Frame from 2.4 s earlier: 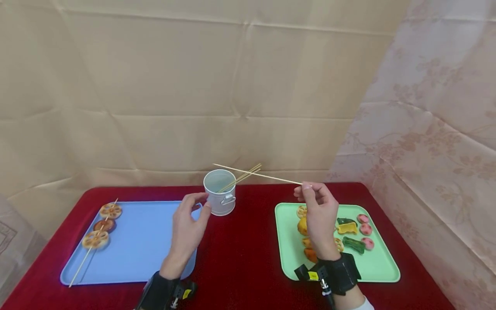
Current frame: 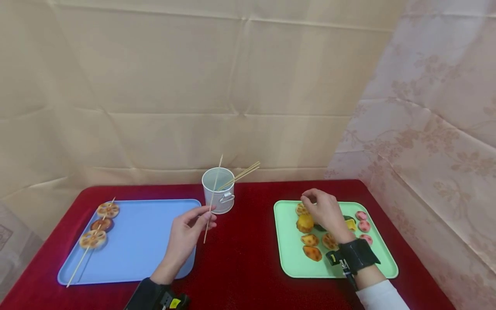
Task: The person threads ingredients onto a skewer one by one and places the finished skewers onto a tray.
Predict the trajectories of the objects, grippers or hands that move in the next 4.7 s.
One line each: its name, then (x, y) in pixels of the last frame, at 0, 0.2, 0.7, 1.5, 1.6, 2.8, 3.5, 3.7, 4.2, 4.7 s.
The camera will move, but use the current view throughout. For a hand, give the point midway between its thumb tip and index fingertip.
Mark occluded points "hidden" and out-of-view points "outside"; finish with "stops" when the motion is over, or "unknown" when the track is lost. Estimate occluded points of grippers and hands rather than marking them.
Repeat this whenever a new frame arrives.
bamboo skewer: (213, 199) (221, 198) (223, 203) (224, 204) (224, 204) (232, 214) (237, 221) stops
lotus root slice: (302, 209) (302, 209) (301, 208) (300, 207) (300, 206) (283, 195) (281, 194) (279, 195) stops
left hand: (214, 211) (215, 215) (214, 218) (213, 221) (213, 222) (218, 228) (225, 232) stops
right hand: (302, 198) (304, 202) (304, 209) (303, 207) (302, 205) (285, 191) (284, 190) (283, 191) (279, 194) (279, 194)

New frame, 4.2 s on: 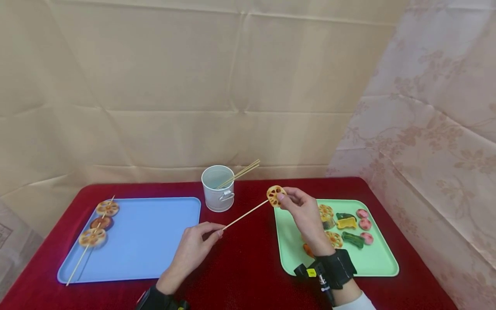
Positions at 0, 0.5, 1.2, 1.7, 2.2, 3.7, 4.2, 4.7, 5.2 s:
bamboo skewer: (239, 219) (239, 219) (239, 218) (243, 219) (250, 218) (251, 213) (246, 215) stops
lotus root slice: (276, 195) (276, 196) (271, 200) (267, 203) (263, 206) (244, 220) (239, 221) stops
left hand: (225, 230) (224, 230) (224, 229) (227, 232) (238, 231) (240, 229) (234, 230) stops
right hand: (280, 193) (279, 193) (274, 196) (270, 199) (267, 203) (253, 214) (291, 197) (303, 212) (303, 219)

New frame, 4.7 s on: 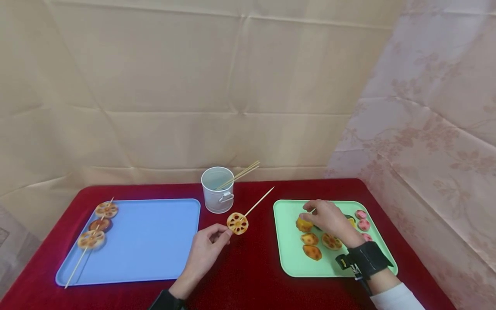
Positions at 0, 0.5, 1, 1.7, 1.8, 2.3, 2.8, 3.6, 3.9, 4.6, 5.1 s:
yellow corn cob piece: (304, 224) (304, 222) (302, 222) (294, 210) (291, 208) (286, 193) (285, 188) (280, 191) (272, 197) (256, 208) (252, 212)
right hand: (302, 213) (303, 220) (301, 222) (291, 206) (289, 202) (288, 187) (289, 182) (283, 185) (274, 191) (258, 203) (254, 206)

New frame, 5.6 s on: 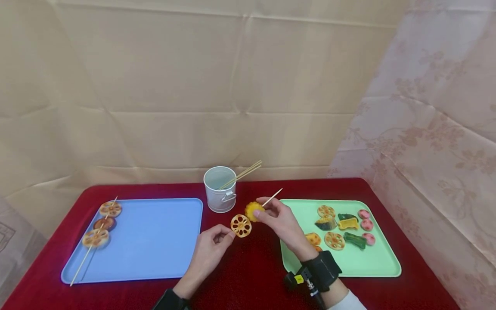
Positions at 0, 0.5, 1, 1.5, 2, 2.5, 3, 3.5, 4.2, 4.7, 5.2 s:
yellow-orange potato chunk: (313, 239) (313, 239) (313, 239) (311, 239) (310, 238) (309, 235) (308, 232) (308, 227) (296, 206) (288, 201) (289, 192)
right hand: (256, 206) (275, 202) (302, 216) (309, 236) (309, 239) (309, 236) (307, 234) (309, 227) (291, 205) (291, 194) (291, 185)

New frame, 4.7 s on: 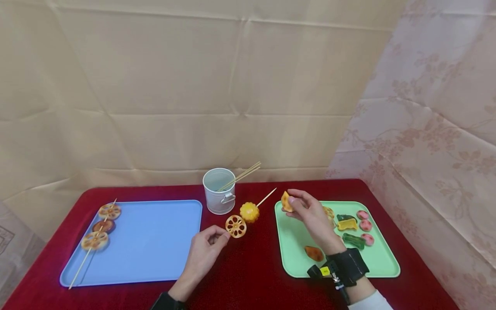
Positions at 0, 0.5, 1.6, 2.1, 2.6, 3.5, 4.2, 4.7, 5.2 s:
yellow-orange potato chunk: (287, 201) (288, 192) (274, 201) (267, 206) (265, 207) (267, 206) (261, 202) stops
right hand: (289, 195) (289, 186) (277, 195) (269, 202) (266, 203) (270, 201) (302, 227) (306, 249) (308, 252)

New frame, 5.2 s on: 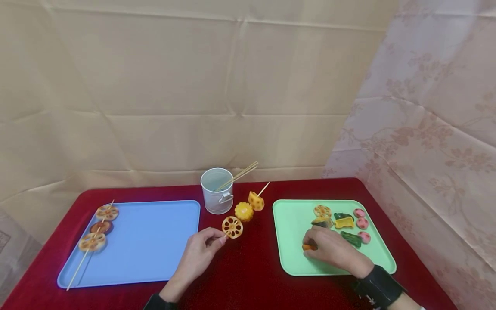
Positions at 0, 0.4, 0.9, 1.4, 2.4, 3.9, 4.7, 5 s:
yellow-orange potato chunk: (256, 201) (256, 202) (256, 201) (257, 203) (261, 206) (264, 210) (259, 211) (259, 211)
brown-orange potato chunk: (308, 248) (304, 234) (302, 225) (294, 210) (286, 191) (273, 198) (268, 201) (267, 201)
right hand: (305, 250) (301, 238) (297, 222) (289, 204) (289, 186) (275, 194) (270, 199) (268, 198)

